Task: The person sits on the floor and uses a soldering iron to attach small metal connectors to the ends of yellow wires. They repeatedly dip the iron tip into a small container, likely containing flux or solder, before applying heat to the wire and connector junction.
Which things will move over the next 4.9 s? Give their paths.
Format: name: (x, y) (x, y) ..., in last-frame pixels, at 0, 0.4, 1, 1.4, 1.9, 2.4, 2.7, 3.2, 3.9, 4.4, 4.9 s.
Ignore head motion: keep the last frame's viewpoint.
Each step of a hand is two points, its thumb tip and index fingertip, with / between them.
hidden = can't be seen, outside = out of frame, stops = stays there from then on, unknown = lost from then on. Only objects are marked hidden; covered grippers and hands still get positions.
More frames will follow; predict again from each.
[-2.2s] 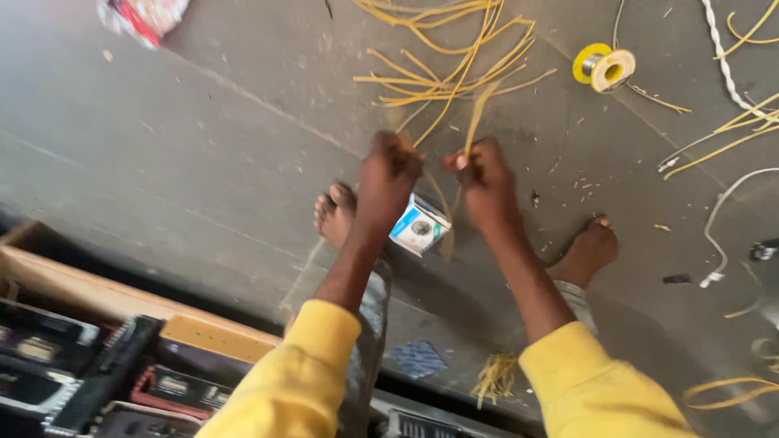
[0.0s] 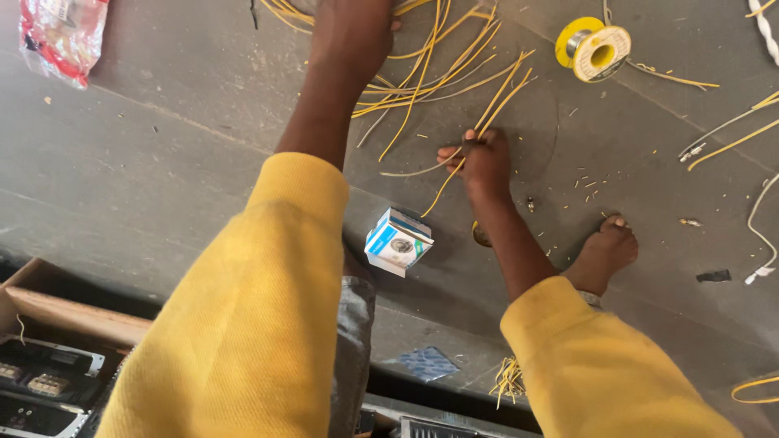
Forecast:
bundle of cut yellow wires: (408, 67) (397, 72) (388, 88) (381, 86) (389, 138) (262, 282) outside (357, 384) (389, 349) (369, 314) (360, 261)
round flux tin: (480, 234) (480, 234) (480, 234) (480, 234) (480, 234) (480, 234) (475, 204) (424, 286) (443, 313) (419, 283) hidden
yellow solder spool: (593, 50) (593, 50) (593, 50) (593, 50) (593, 50) (593, 50) (593, 50) (593, 50) (607, 105) (493, 228) outside
left hand: (395, 18)/(386, 6) (394, 9)/outside (417, 100)/(407, 64) (408, 89)/(400, 62) (405, 146)/(394, 116) (296, 309)/(283, 281) outside (398, 356)/(380, 336) (443, 342)/(371, 293) (413, 310)/(395, 289) (396, 258)/(392, 238)
right hand: (466, 135)/(468, 135) (468, 127)/(469, 127) (425, 138)/(423, 98) (422, 138)/(417, 93) (424, 179)/(413, 132) (507, 281)/(509, 271) (477, 222)/(499, 217) (415, 308)/(453, 261) (568, 122)/(608, 96) (487, 221)/(486, 214) outside/(410, 417)

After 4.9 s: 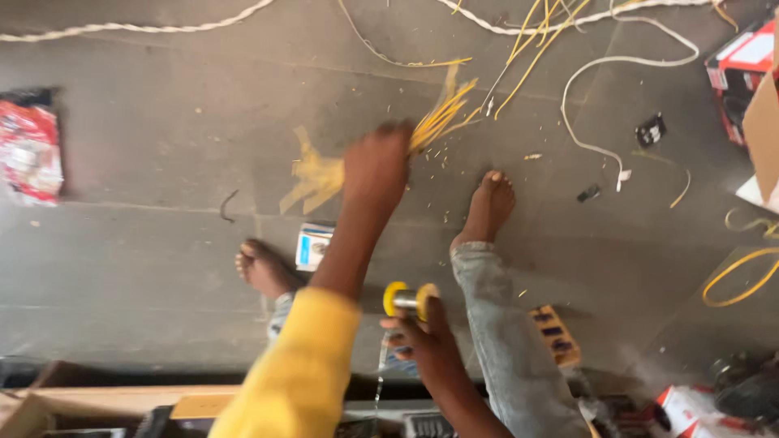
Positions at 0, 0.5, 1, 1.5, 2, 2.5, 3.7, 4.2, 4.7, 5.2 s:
bundle of cut yellow wires: (380, 156) (381, 84) (397, 86) (378, 84) (354, 91) (356, 79) (381, 128) (335, 160) (584, 289) outside
yellow solder spool: (410, 302) (412, 289) (387, 281) (370, 259) (365, 253) (358, 247) (387, 281) (477, 275) outside (724, 417)
left hand: (406, 153)/(404, 136) (402, 97)/(400, 96) (412, 98)/(410, 97) (391, 88)/(392, 89) (370, 98)/(374, 94) (373, 90)/(375, 91) (385, 138)/(356, 95) (298, 187)/(255, 142) (406, 229)/(370, 156) (682, 300)/(683, 240)
right hand: (409, 313)/(414, 300) (405, 304)/(405, 297) (382, 290)/(377, 284) (360, 267)/(359, 262) (359, 259)/(356, 270) (345, 254)/(343, 258) (376, 284)/(378, 281) (466, 284)/(475, 267) outside outside

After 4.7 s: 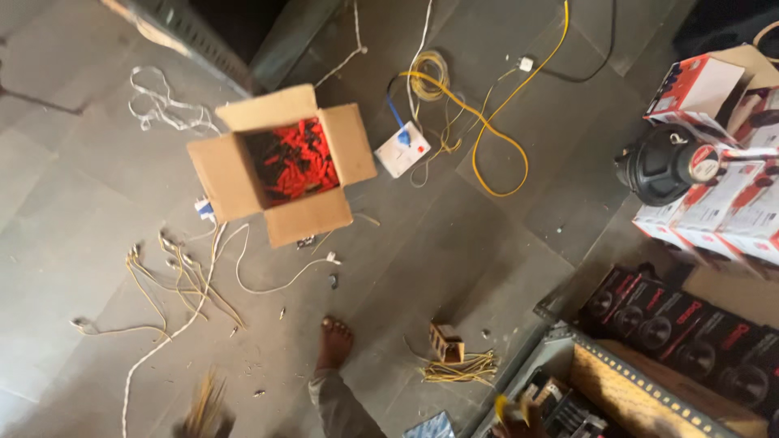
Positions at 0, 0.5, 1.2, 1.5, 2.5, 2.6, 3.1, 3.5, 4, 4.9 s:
bundle of cut yellow wires: (203, 408) (419, 212) outside outside outside outside outside outside stops
round flux tin: hidden (323, 282) outside outside hidden hidden hidden hidden outside hidden
yellow solder spool: (515, 411) (516, 205) (517, 8) outside outside stops
left hand: (247, 406)/(203, 410) (331, 281)/(291, 280) outside/(427, 2) outside outside outside outside outside (454, 81)/(444, 96) (460, 113)/(462, 128)
right hand: (497, 377)/(511, 374) (587, 259)/(585, 268) (527, 13)/(526, 21) outside outside outside outside/(449, 2) outside (529, 39)/(526, 42) outside

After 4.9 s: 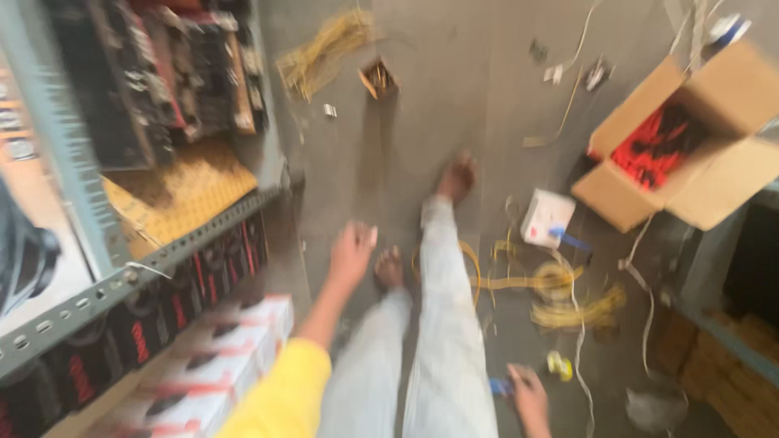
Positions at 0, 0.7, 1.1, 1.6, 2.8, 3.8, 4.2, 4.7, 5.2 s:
small brown cardboard box of connectors: (379, 79) (379, 79) (315, 211) (369, 151) (469, 191) (516, 226) (535, 240) stops
left hand: (374, 231)/(362, 230) (343, 238)/(330, 244) (327, 213)/(315, 220) (357, 191)/(357, 189) (390, 225)/(392, 215) (442, 243)/(448, 239) (453, 231)/(469, 232) (452, 226)/(466, 229) (490, 230)/(506, 234)
right hand: (509, 370)/(510, 367) (528, 276)/(520, 268) (381, 267)/(382, 267) (377, 242)/(414, 225) (473, 200)/(482, 193) (396, 277)/(405, 281) (433, 309)/(446, 327) (414, 290)/(436, 312) (440, 280)/(456, 302)

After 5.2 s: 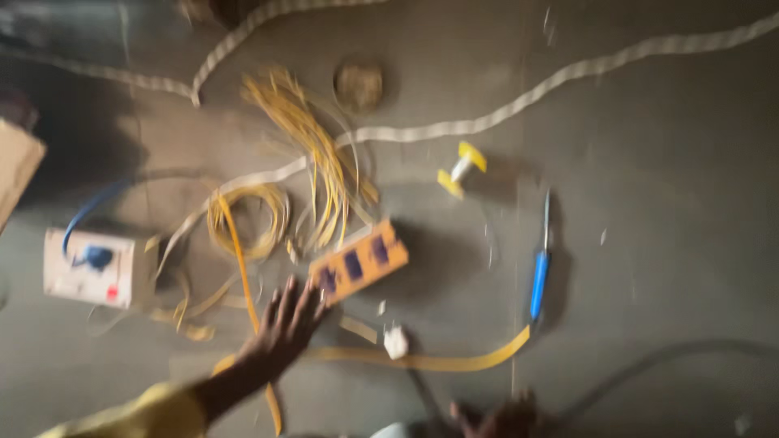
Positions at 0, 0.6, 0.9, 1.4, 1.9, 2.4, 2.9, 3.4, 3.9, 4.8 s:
small brown cardboard box of connectors: (358, 262) (358, 262) (358, 262) (310, 236) (360, 260) (439, 307) (449, 341) (465, 335) stops
white plug with black cord: (396, 342) (396, 342) (396, 342) (396, 342) (396, 342) (396, 342) (396, 342) (396, 342) (400, 298) hidden
yellow soldering iron cord: (262, 341) (262, 341) (262, 341) (262, 341) (262, 341) (243, 342) (152, 383) (171, 405) stops
left hand: (307, 316)/(325, 290) (279, 315)/(309, 275) (283, 327)/(299, 291) (236, 393)/(240, 354) (247, 395)/(248, 357) (253, 382)/(253, 361) (170, 406)/(158, 392) (209, 437)/(198, 411) (297, 425)/(299, 400) (274, 343)/(271, 322)
right hand: (443, 403)/(511, 387) (465, 398)/(530, 385) (468, 392)/(527, 377) (316, 273)/(285, 210) (350, 290)/(343, 237) (426, 340)/(450, 289) (442, 369)/(466, 320) (392, 309)/(404, 294) (458, 422)/(456, 404) (302, 267)/(307, 264)

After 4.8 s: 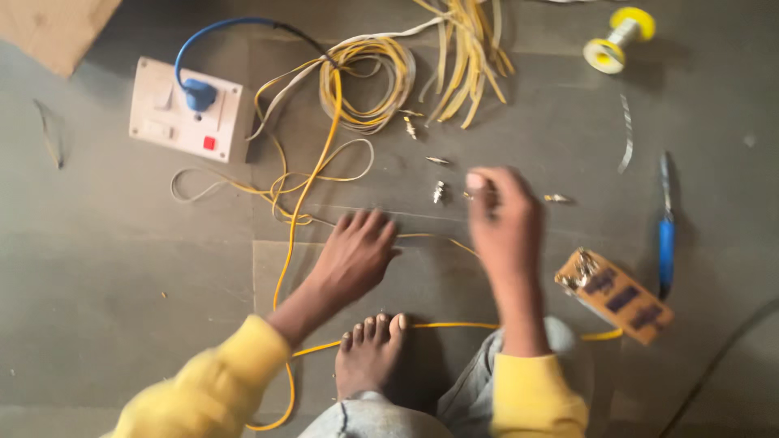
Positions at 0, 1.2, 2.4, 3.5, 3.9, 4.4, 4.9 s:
round flux tin: outside outside outside (472, 46) (498, 76) (490, 77) (480, 80)
short yellow and white wire: hidden hidden outside outside (451, 61) (440, 92) (435, 96)
left hand: (390, 256)/(386, 233) (325, 132)/(301, 142) outside outside (457, 72)/(441, 61) (456, 78)/(433, 87) (459, 64)/(433, 76)
right hand: (468, 180)/(471, 176) (500, 140)/(495, 140) (483, 89)/(480, 93) (439, 97)/(526, 33) (449, 110)/(541, 78) (445, 110)/(537, 74) (441, 111)/(525, 73)

